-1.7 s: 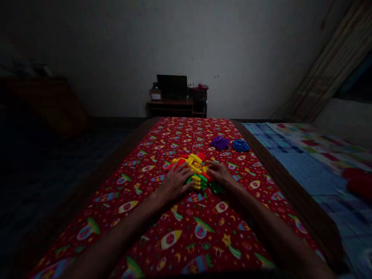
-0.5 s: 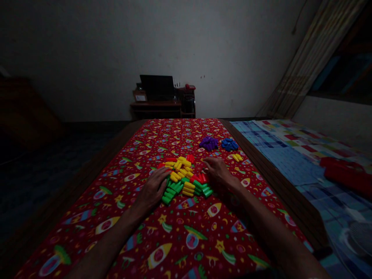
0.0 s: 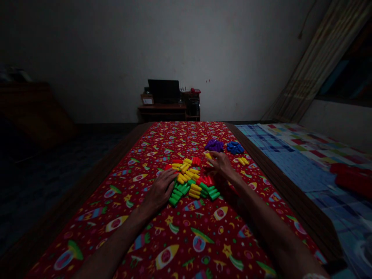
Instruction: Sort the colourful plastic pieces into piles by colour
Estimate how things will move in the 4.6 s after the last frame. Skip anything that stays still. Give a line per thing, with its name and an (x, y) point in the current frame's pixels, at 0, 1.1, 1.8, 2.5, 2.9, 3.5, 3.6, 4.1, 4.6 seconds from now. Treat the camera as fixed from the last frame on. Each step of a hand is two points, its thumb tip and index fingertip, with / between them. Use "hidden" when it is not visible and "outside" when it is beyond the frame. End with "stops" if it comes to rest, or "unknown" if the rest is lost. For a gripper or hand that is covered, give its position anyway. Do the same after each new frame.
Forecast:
yellow plastic piece: (208, 156) (246, 158) hidden hidden hidden hidden hidden hidden hidden
yellow plastic piece: (194, 172) (190, 172) (236, 161) (239, 160) hidden hidden hidden hidden hidden
yellow plastic piece: hidden hidden hidden (187, 165) (192, 163) (247, 164) stops
yellow plastic piece: hidden hidden (187, 162) (187, 162) (187, 162) (187, 162) (187, 162) (187, 162) (202, 152)
right hand: (209, 160)/(209, 154) (193, 173)/(191, 172) (238, 159)/(235, 160) (186, 171)/(179, 166) (197, 166)/(195, 166) (250, 164)/(248, 163) (252, 162)/(250, 162) (197, 164)/(194, 161) (205, 158)/(203, 150)

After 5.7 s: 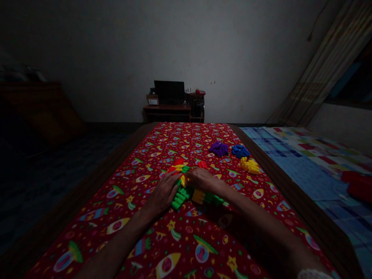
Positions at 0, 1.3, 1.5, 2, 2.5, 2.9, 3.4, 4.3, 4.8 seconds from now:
yellow plastic piece: (191, 180) (240, 169) stops
pile of blue plastic pieces: (240, 151) (240, 151) (240, 151) (240, 151) (238, 150) (237, 149) (235, 146) stops
right hand: (188, 183)/(187, 180) (244, 153)/(239, 150) (210, 175)/(203, 171) (212, 159)/(208, 152) unknown

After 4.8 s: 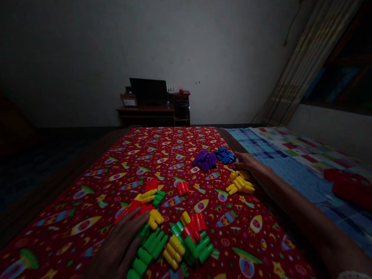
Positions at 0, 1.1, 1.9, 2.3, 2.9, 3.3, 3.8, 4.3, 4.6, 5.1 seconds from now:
yellow plastic piece: (232, 189) (229, 176) (232, 180) stops
yellow plastic piece: (155, 219) (155, 219) (158, 215) (194, 178) (244, 171) (241, 171) hidden hidden hidden hidden
yellow plastic piece: (149, 194) (149, 194) (149, 194) (149, 194) (149, 194) (149, 194) (146, 198) (196, 189) (240, 183) (245, 192)
right hand: (234, 164)/(231, 158) (231, 179)/(229, 172) (162, 225)/(153, 215) (197, 180)/(200, 183) (248, 169)/(248, 174) (252, 165)/(251, 171) (152, 200)/(146, 194) (198, 190)/(193, 183) (238, 186)/(232, 185) (194, 197)/(190, 200)

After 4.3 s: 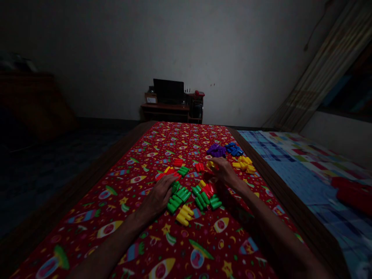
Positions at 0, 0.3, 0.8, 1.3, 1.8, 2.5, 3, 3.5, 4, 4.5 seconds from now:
yellow plastic piece: (210, 164) (243, 167) (246, 171) hidden hidden hidden hidden hidden hidden hidden
small yellow plastic piece: (167, 170) (167, 170) (167, 170) (170, 170) (228, 158) hidden hidden hidden hidden hidden
small yellow plastic piece: (202, 184) (202, 184) (202, 184) (202, 184) (202, 184) (202, 184) (203, 185) (214, 164) (237, 157) hidden
right hand: (211, 167)/(207, 162) (241, 171)/(236, 170) (207, 172)/(204, 174) (173, 172)/(167, 172) (231, 162)/(228, 160) (203, 194)/(199, 193) (202, 186)/(197, 183) (214, 164)/(213, 163) (235, 158)/(235, 158) (229, 161)/(228, 162)

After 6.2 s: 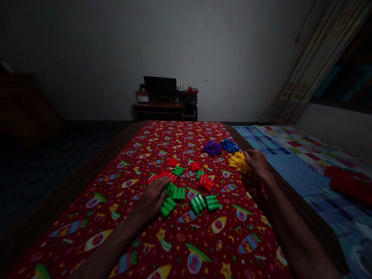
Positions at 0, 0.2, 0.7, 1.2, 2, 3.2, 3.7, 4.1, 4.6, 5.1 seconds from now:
red plastic piece: (195, 166) (195, 166) (195, 166) (195, 166) (201, 164) (215, 161) (216, 162) hidden hidden hidden
red three-prong plastic piece: (206, 183) (206, 183) (206, 183) (179, 179) (176, 177) (183, 172) (186, 170) (207, 162) (210, 163) (213, 163)
red plastic piece: hidden hidden (166, 176) (164, 176) (160, 173) hidden hidden (175, 167) (180, 165) (206, 166)
left hand: (164, 190)/(172, 180) (164, 190)/(172, 180) (165, 190)/(173, 181) (158, 183)/(162, 171) (159, 179)/(158, 173) (186, 175)/(183, 174) (186, 170)/(187, 174) (180, 167)/(179, 171) (182, 168)/(177, 171) (175, 179)/(176, 178)
right hand: (244, 153)/(244, 154) (241, 150)/(239, 151) (229, 178)/(225, 167) (181, 201)/(179, 175) (197, 166)/(195, 160) (212, 165)/(210, 163) (191, 178)/(185, 171) (205, 165)/(201, 162) (197, 165)/(193, 162) (207, 165)/(205, 166)

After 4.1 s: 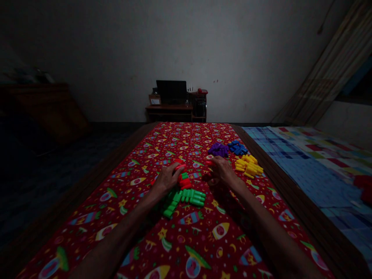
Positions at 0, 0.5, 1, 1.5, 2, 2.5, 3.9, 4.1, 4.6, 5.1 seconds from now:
red three-prong plastic piece: (212, 164) (215, 165) (217, 166) (220, 166) (220, 166) hidden hidden hidden hidden hidden
red plastic piece: (179, 167) (184, 166) (212, 168) hidden hidden hidden hidden hidden hidden hidden
red plastic piece: hidden hidden (178, 177) (184, 170) (187, 172) (217, 166) stops
red plastic piece: (185, 184) (185, 184) (185, 184) (185, 184) (185, 184) (185, 184) (185, 179) (188, 173) (221, 170) (224, 171)
red plastic piece: (156, 183) (156, 183) (156, 183) (156, 183) (156, 183) (156, 183) (156, 183) (156, 183) (158, 179) (160, 175)
left hand: (184, 168)/(184, 172) (186, 169)/(182, 172) (179, 179)/(181, 179) (187, 171)/(187, 162) (189, 176)/(190, 166) (174, 178)/(175, 173) (187, 183)/(187, 177) (188, 179)/(189, 170) (169, 174)/(171, 167) (163, 176)/(164, 170)
right hand: (210, 167)/(206, 164) (201, 167)/(198, 164) (212, 168)/(210, 168) (193, 172)/(189, 166) (189, 178)/(185, 173) (218, 163)/(216, 161) (222, 168)/(219, 166) (216, 161)/(214, 162) (220, 162)/(217, 162) (228, 164)/(226, 166)

